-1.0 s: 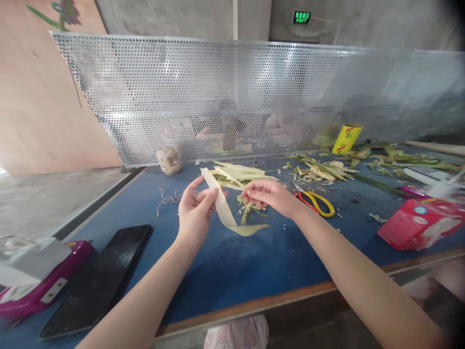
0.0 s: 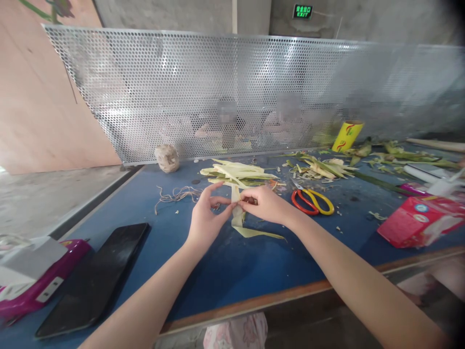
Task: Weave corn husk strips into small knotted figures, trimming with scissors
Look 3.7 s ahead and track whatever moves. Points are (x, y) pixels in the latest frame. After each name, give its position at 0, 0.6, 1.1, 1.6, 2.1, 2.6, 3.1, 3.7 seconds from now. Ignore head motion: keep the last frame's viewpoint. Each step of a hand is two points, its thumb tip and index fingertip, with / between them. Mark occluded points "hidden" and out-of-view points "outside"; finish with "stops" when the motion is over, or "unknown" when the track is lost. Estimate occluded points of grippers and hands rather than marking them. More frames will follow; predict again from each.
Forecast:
left hand: (234, 204)/(223, 184) (234, 206)/(224, 184) (234, 205)/(225, 185) (232, 204)/(223, 183) (231, 206)/(222, 183) (232, 207)/(223, 184) (233, 206)/(219, 182) (229, 200)/(215, 179)

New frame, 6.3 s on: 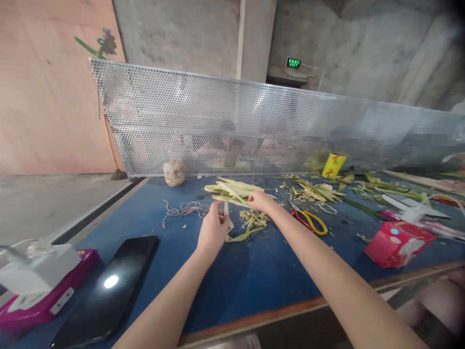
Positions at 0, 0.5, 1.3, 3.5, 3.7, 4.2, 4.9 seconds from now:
pale corn husk strip: (230, 238) (232, 238) (229, 237) (241, 236) stops
long tapered corn husk strip: (240, 191) (239, 186) (243, 201) (235, 214) stops
narrow curled corn husk strip: hidden hidden (251, 260) (250, 274) stops
left hand: (226, 217)/(225, 204) (228, 217)/(226, 205) (221, 212)/(213, 198) (234, 209)/(222, 195) stops
right hand: (247, 204)/(249, 206) (247, 191)/(246, 195) (241, 198)/(243, 204) unknown

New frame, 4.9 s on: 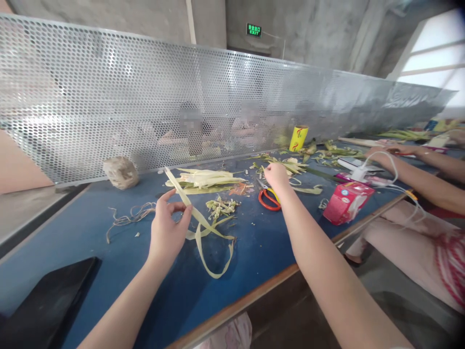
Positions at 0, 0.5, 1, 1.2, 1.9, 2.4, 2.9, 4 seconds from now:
long tapered corn husk strip: (195, 211) (196, 213) (194, 212) (196, 216) (199, 224) (207, 229) (210, 230) (203, 228)
broad corn husk piece: (307, 190) (310, 191) (311, 192) (311, 191) (277, 173) (192, 216) (199, 220) (198, 215)
left hand: (191, 206)/(176, 191) (193, 207)/(179, 192) (191, 208)/(176, 192) (191, 209)/(178, 195) (188, 211)/(173, 198) (204, 209)/(197, 200) (202, 212)/(193, 199) (194, 215)/(183, 185)
right hand: (268, 172)/(265, 175) (284, 187)/(282, 188) (288, 186)/(285, 188) (289, 185)/(286, 187) (276, 175)/(273, 176) (218, 208)/(217, 215) (220, 195)/(217, 197) (232, 222)/(232, 220)

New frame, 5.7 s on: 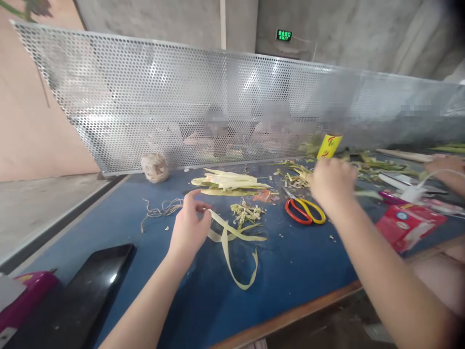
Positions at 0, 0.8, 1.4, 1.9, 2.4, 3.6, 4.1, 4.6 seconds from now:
long tapered corn husk strip: (226, 225) (226, 233) (230, 248) (232, 255) (232, 256) (236, 246) (242, 249) (244, 259)
left hand: (209, 211)/(205, 192) (214, 210)/(205, 200) (228, 217)/(218, 198) (230, 220)/(221, 198) (228, 220)/(217, 197) (222, 211)/(208, 190) (224, 212)/(218, 193) (227, 214)/(215, 197)
right hand: (283, 178)/(286, 180) (219, 226)/(219, 223) (220, 212)/(227, 213) (225, 209)/(222, 211) (223, 212)/(216, 208) (227, 210)/(229, 214) (230, 211)/(232, 216) (228, 214)/(232, 220)

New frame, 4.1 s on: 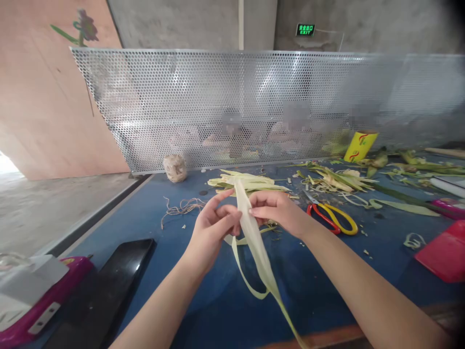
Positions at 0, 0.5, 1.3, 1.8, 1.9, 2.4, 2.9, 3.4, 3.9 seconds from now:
long tapered corn husk strip: (259, 254) (261, 265) (257, 268) (264, 270) (266, 270) (266, 265) (268, 274) (270, 271) (263, 259)
left hand: (241, 213)/(235, 193) (244, 215)/(231, 197) (245, 218)/(229, 197) (242, 222)/(225, 197) (240, 223)/(224, 197) (239, 225)/(225, 197) (243, 220)/(226, 195) (237, 222)/(221, 196) (237, 218)/(223, 198)
right hand: (247, 213)/(249, 218) (244, 215)/(248, 222) (244, 217)/(256, 223) (243, 224)/(252, 226) (243, 223)/(251, 226) (242, 220)/(249, 225) (241, 216)/(250, 225) (237, 216)/(248, 224) (243, 207)/(254, 219)

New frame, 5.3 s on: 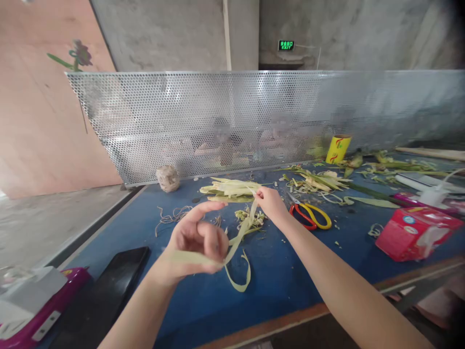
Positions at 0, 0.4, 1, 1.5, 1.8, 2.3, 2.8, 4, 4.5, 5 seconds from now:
pale corn husk strip: (219, 246) (219, 246) (219, 246) (219, 246) (219, 246) (219, 246) (218, 243) (226, 239) (238, 227) (257, 207)
long tapered corn husk strip: (246, 224) (262, 211) (244, 236) (244, 246) (244, 249) (243, 235) (246, 236) (244, 247) (248, 241) (264, 207)
narrow curled corn husk strip: (239, 288) (239, 288) (239, 288) (239, 288) (239, 288) (239, 288) (239, 288) (239, 288) (235, 293) (202, 257)
split corn husk strip: (190, 259) (92, 288) (239, 231) (249, 253) (250, 258) (251, 245) (252, 246) (250, 256) (253, 250) (264, 214)
left hand: (219, 268)/(221, 208) (138, 249)/(179, 211) (229, 223)/(221, 210) (225, 219)/(215, 203) (230, 218)/(215, 200) (217, 208)/(205, 196) (202, 226)/(188, 207) (214, 208)/(203, 192) (238, 246)/(231, 209) (209, 208)/(201, 195)
right hand: (255, 196)/(256, 201) (257, 190)/(260, 193) (228, 226)/(236, 224) (223, 228)/(235, 229) (224, 228)/(232, 230) (230, 218)/(232, 216) (233, 215)/(236, 213) (225, 222)/(231, 220) (234, 209)/(239, 208) (263, 176)/(269, 180)

